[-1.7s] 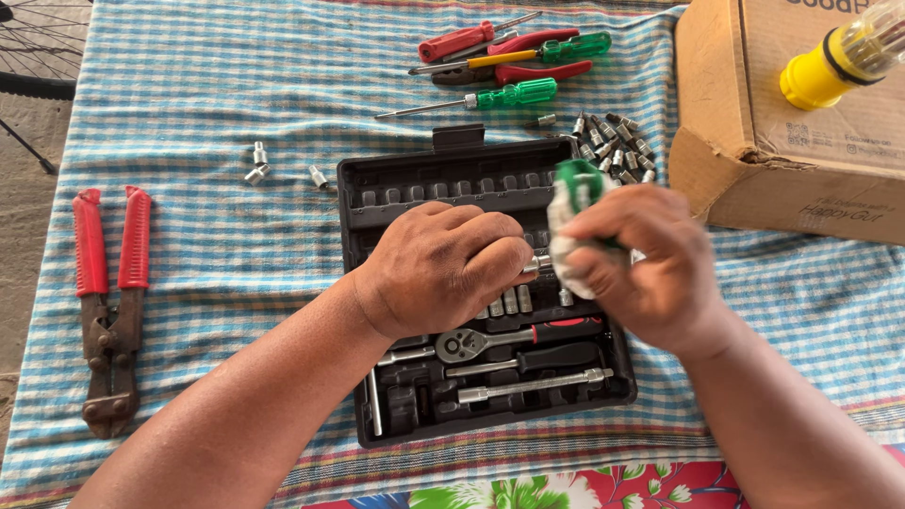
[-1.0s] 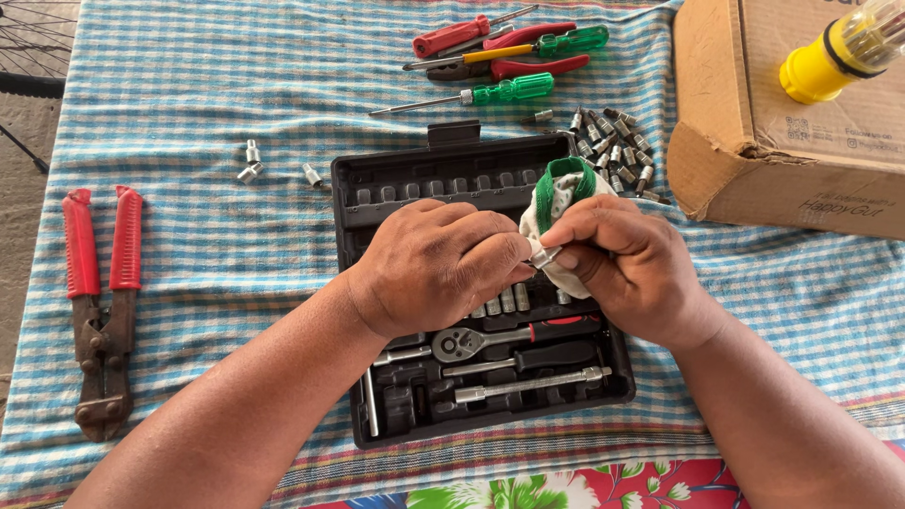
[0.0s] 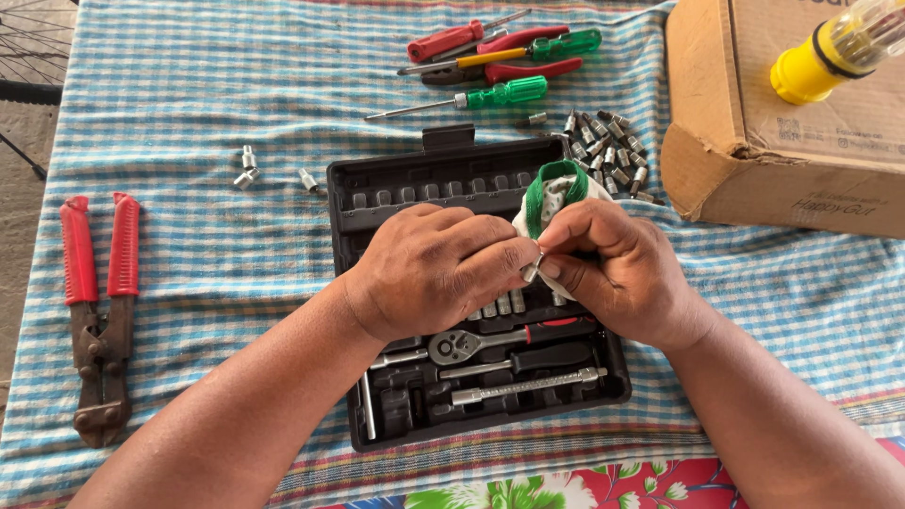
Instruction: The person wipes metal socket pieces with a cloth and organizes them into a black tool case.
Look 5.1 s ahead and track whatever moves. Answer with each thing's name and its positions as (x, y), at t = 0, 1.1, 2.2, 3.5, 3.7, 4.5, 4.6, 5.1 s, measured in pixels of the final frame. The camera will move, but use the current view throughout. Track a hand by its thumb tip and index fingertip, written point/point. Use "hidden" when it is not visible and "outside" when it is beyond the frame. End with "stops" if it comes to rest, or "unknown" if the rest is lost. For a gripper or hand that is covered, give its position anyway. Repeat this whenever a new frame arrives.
white cloth with green trim: (556, 198) (615, 190) (633, 182) stops
small silver socket: (533, 267) (527, 270) (533, 279) (551, 297) stops
left hand: (528, 281)/(528, 255) (526, 280)/(524, 254) (528, 293)/(539, 261) (525, 269)/(531, 251) (527, 269)/(532, 251) (523, 266)/(532, 250) (518, 268)/(530, 246) (494, 201)/(496, 200)
right hand: (547, 264)/(549, 244) (633, 180)/(652, 182) (537, 299)/(545, 253) (563, 318)/(552, 293) (555, 315)/(563, 299) (558, 291)/(574, 281) (572, 258)/(587, 248) (595, 217)/(597, 212)

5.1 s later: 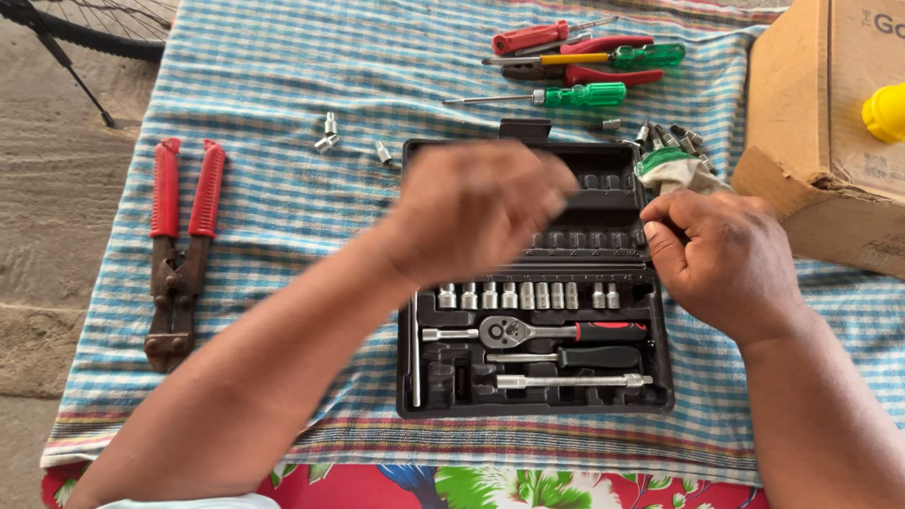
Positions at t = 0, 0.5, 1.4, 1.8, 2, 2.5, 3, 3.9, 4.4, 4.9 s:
white cloth with green trim: (679, 173) (679, 173) (679, 173) (672, 195) (679, 220) (641, 240) (640, 228) (647, 243) (644, 230) (649, 229)
small silver socket: (330, 124) (335, 119) (342, 110) (560, 205) (583, 239) hidden hidden (616, 244) (613, 254) (610, 264)
left hand: (557, 195)/(558, 195) (316, 132)/(334, 119) (336, 116)/(332, 110) (550, 188)/(564, 184) (582, 224)/(592, 223) (585, 246)/(583, 243) (593, 261)/(594, 247) (600, 263)/(596, 246) (592, 264)/(601, 252) (602, 270)/(603, 256)
right hand: (649, 226)/(650, 222) (646, 228)/(643, 218) (662, 212)/(662, 201) (668, 212)/(688, 176) (683, 194)/(704, 186) (596, 266)/(620, 244) (621, 242)/(644, 236) (674, 234)/(670, 215) (610, 275)/(616, 250) (618, 295)/(630, 270)

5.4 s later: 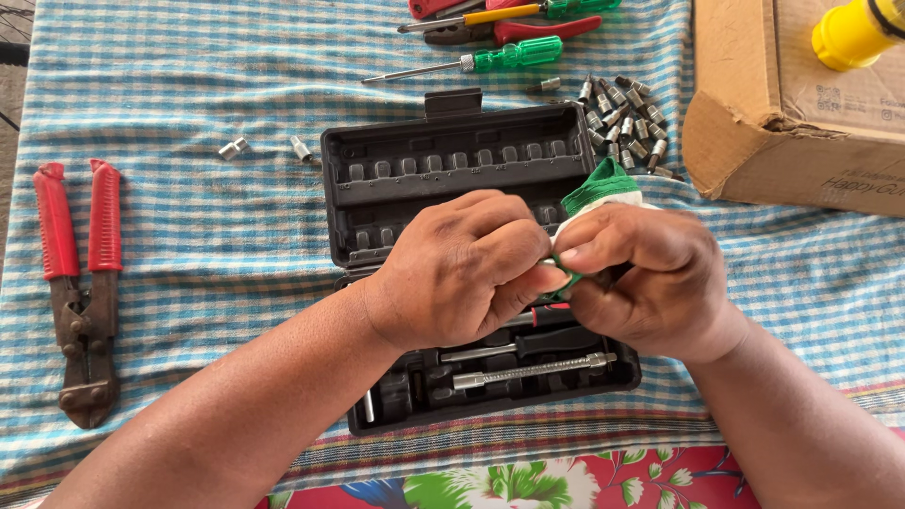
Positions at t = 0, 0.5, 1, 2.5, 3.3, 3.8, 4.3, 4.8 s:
white cloth with green trim: (600, 198) (629, 220) (618, 162) stops
small silver socket: (549, 262) (559, 242) (560, 239) (567, 247) (562, 240) (566, 239) (564, 241) (611, 252)
left hand: (566, 275)/(512, 273) (553, 257)/(550, 239) (553, 254)/(541, 240) (565, 268)/(551, 248) (565, 258)/(554, 241) (560, 253)/(560, 237) (560, 251)/(561, 232) (555, 242)/(549, 224)
right hand: (563, 291)/(575, 266) (663, 210)/(667, 203) (569, 250)/(586, 215) (568, 239)/(573, 230) (557, 262)/(576, 219) (557, 263)/(579, 218) (556, 265)/(575, 217) (623, 275)/(618, 226)

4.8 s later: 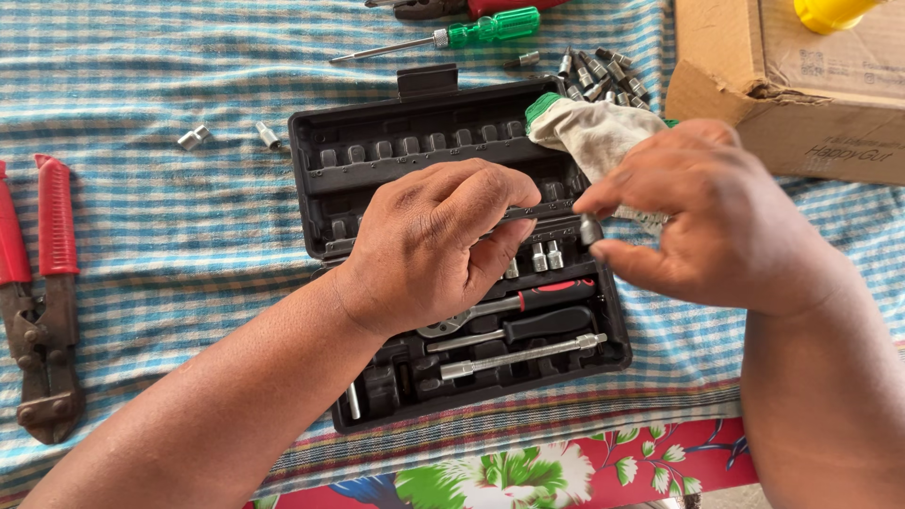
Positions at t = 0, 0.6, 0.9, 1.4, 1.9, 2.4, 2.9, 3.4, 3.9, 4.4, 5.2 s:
small silver socket: (588, 229) (579, 226) (563, 229) (567, 228) (587, 226) (585, 241) (578, 244) (575, 247) (573, 247) (579, 252) (566, 253)
left hand: (530, 221)/(523, 201) (526, 224)/(523, 204) (540, 239)/(533, 230) (537, 243)/(541, 230) (531, 218)/(527, 213) (527, 216)/(528, 207) (530, 215)/(526, 210) (526, 216)/(527, 208) (523, 219)/(523, 210) (540, 254)/(535, 244) (533, 283)/(551, 245)
right hand: (601, 252)/(594, 201) (590, 256)/(582, 201) (562, 255)/(572, 201) (571, 253)/(581, 200) (596, 247)/(590, 202) (598, 260)/(584, 220) (586, 266)/(575, 226) (585, 267)/(575, 230) (586, 265)/(573, 230) (593, 280)/(578, 223) (575, 284)/(562, 231)

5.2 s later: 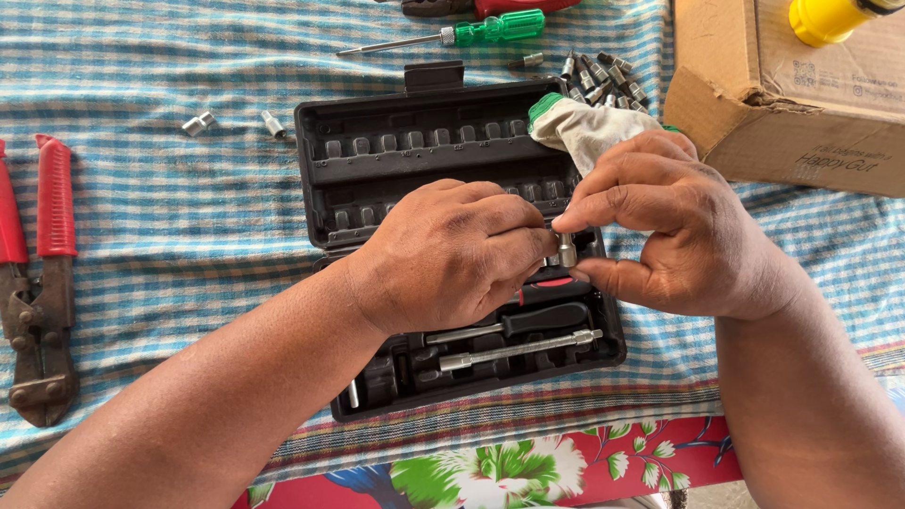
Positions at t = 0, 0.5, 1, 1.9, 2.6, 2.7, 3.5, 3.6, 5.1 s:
small silver socket: (567, 250) (564, 253) (562, 256) (565, 253) (594, 216) (591, 218) (572, 227) (579, 211) (600, 273)
left hand: (533, 279)/(553, 241) (533, 283)/(550, 246) (528, 285)/(551, 244) (533, 277)/(552, 240) (517, 203)/(529, 188) (517, 201)/(528, 189) (526, 207)/(538, 189) (539, 273)/(561, 223) (500, 247)/(538, 215)
right hand: (575, 281)/(565, 228) (569, 286)/(562, 232) (566, 289)/(563, 232) (569, 285)/(565, 228) (604, 242)/(604, 190) (606, 246)/(601, 194) (582, 249)/(580, 203) (590, 237)/(589, 190) (626, 300)/(581, 254)

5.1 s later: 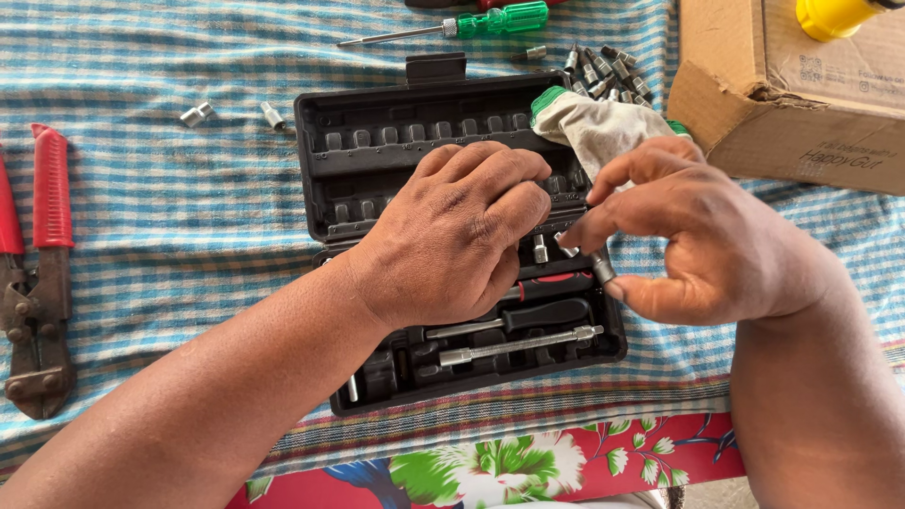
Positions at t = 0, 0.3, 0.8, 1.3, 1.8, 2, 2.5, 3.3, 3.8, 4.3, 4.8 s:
small silver socket: (602, 269) (591, 265) (588, 273) (615, 260) (611, 259) (599, 265) (598, 266) (604, 264) (602, 266) (628, 229) (571, 250)
right hand: (628, 296)/(583, 249) (615, 290)/(567, 244) (610, 300)/(567, 255) (637, 283)/(596, 239) (633, 285)/(593, 239) (622, 290)/(579, 247) (617, 293)/(574, 250) (629, 287)/(586, 247) (625, 291)/(581, 248) (647, 257)/(622, 208) (579, 278)/(572, 233)

